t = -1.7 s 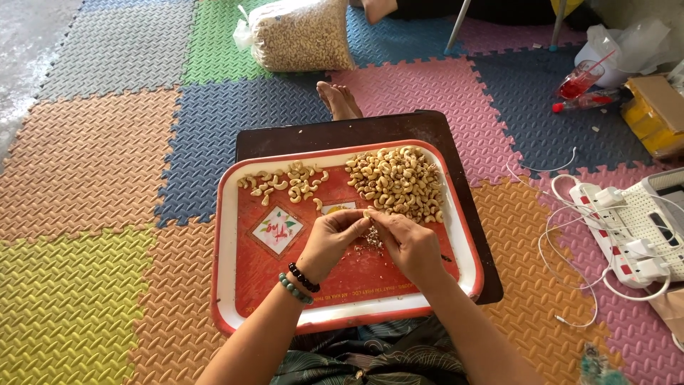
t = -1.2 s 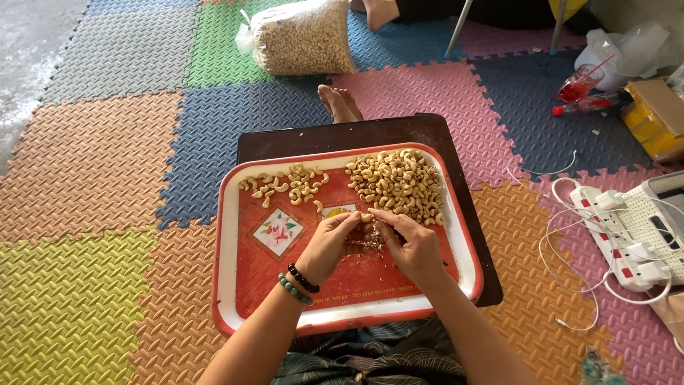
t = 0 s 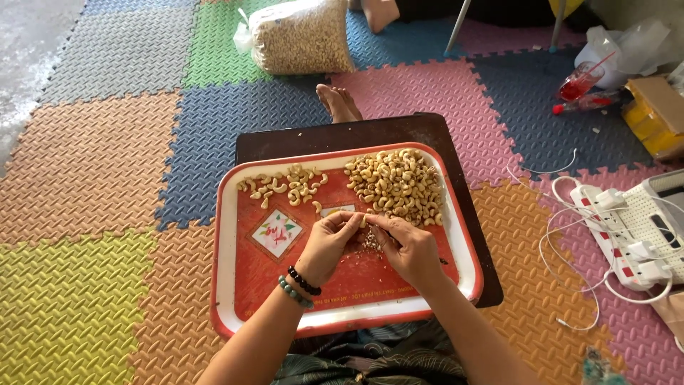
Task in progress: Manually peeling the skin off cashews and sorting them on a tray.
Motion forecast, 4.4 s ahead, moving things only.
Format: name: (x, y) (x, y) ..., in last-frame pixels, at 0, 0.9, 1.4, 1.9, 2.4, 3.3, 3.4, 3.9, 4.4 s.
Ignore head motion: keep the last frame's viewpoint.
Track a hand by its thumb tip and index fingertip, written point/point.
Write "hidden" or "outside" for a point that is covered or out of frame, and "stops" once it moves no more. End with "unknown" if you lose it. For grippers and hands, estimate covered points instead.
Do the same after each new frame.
small black-handled peeling knife: (398, 240) (407, 232) (413, 234) (405, 235) (401, 237) stops
left hand: (357, 215)/(363, 218) (332, 198)/(330, 196) (362, 207)/(365, 205) (372, 224)/(366, 211) (367, 225)/(363, 219) (365, 225)/(360, 217) (367, 226)/(361, 218) (363, 221)/(355, 203) (354, 215)/(358, 204)
right hand: (373, 227)/(364, 217) (392, 217)/(385, 207) (397, 219)/(392, 207) (378, 223)/(375, 212) (372, 227)/(366, 216) stops

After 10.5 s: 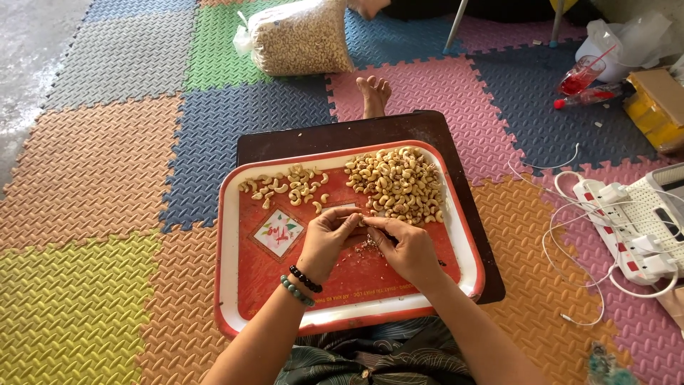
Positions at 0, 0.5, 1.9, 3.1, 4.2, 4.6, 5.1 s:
left hand: (353, 215)/(357, 209) (361, 225)/(360, 210) (367, 229)/(362, 216) (366, 216)/(366, 207) (369, 225)/(368, 216) stops
right hand: (367, 229)/(360, 220) (366, 228)/(362, 211) (380, 229)/(367, 215) stops

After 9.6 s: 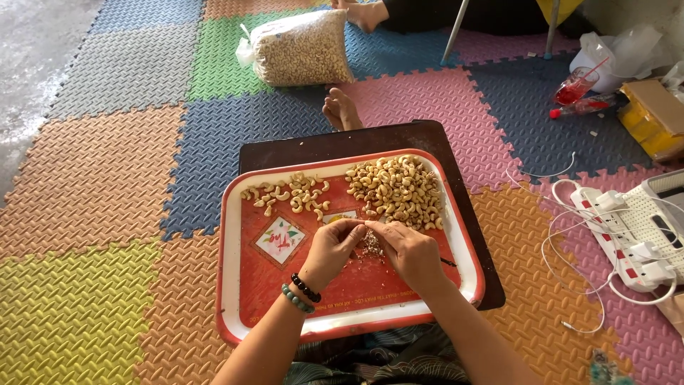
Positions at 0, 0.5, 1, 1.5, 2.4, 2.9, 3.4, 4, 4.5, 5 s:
small black-handled peeling knife: (404, 244) (397, 243) (397, 239) (398, 239) (402, 243) (407, 242) (406, 243) (404, 234) stops
cashew nut: (363, 226) (364, 223) (364, 221) (368, 222) (366, 223) (365, 224) (366, 223) (338, 216) hidden hidden
left hand: (360, 227)/(365, 225) (360, 226)/(363, 219) (359, 224)/(362, 218) (366, 230)/(366, 215) (363, 232)/(365, 223) (361, 228)/(366, 226) (358, 225)/(365, 224) (339, 213)/(349, 223) (362, 219)/(369, 212) (370, 227)/(368, 221)
right hand: (379, 234)/(367, 223) (374, 231)/(366, 222) (374, 236)/(368, 219) (372, 233)/(370, 221) (374, 232)/(366, 220) (378, 236)/(366, 222) (379, 232)/(369, 217) (390, 227)/(386, 209) (390, 224)/(392, 199) (381, 228)/(385, 207)

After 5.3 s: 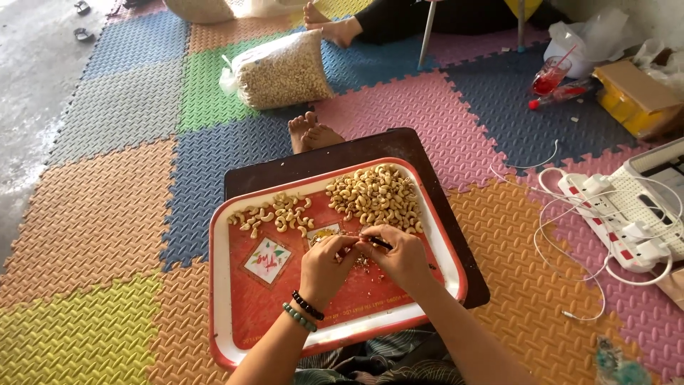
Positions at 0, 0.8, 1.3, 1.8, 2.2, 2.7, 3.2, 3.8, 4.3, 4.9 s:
cashew nut: (359, 240) (361, 239) (360, 239) (360, 240) (347, 227) (348, 231) (350, 231) (349, 239) stops
left hand: (361, 244)/(356, 244) (362, 249)/(360, 239) (359, 247)/(360, 239) (361, 249)/(358, 232) (344, 233)/(346, 220) (348, 237)/(349, 228) (350, 238)/(350, 231) (351, 245)/(350, 232) stops
right hand: (352, 245)/(358, 235) (358, 243)/(358, 224) (358, 243)/(360, 219) (362, 241)/(366, 211) (355, 244)/(350, 221) (353, 242)/(344, 227) (361, 238)/(351, 228) (350, 246)/(343, 232) stops

